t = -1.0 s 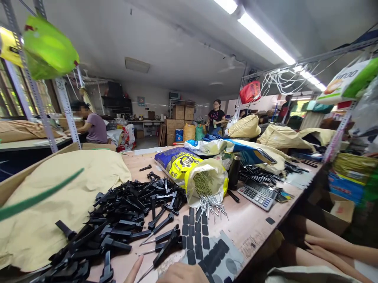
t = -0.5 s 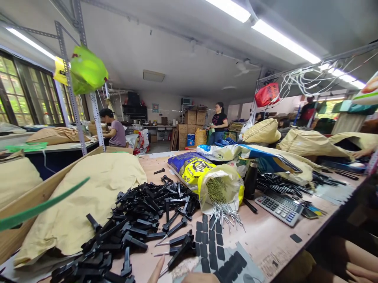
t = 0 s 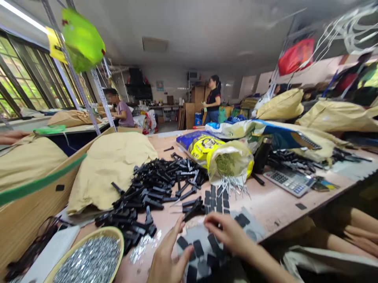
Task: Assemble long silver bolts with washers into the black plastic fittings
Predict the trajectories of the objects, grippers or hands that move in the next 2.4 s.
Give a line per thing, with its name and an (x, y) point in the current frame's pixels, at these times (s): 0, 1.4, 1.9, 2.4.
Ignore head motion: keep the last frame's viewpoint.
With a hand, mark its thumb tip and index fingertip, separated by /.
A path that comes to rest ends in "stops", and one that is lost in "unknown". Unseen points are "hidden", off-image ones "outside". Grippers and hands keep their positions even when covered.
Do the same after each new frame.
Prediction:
black plastic fitting with long silver bolt: (192, 212) (192, 212) (192, 212) (186, 225)
right hand: (208, 225)/(207, 228) (236, 206)/(236, 210) unknown

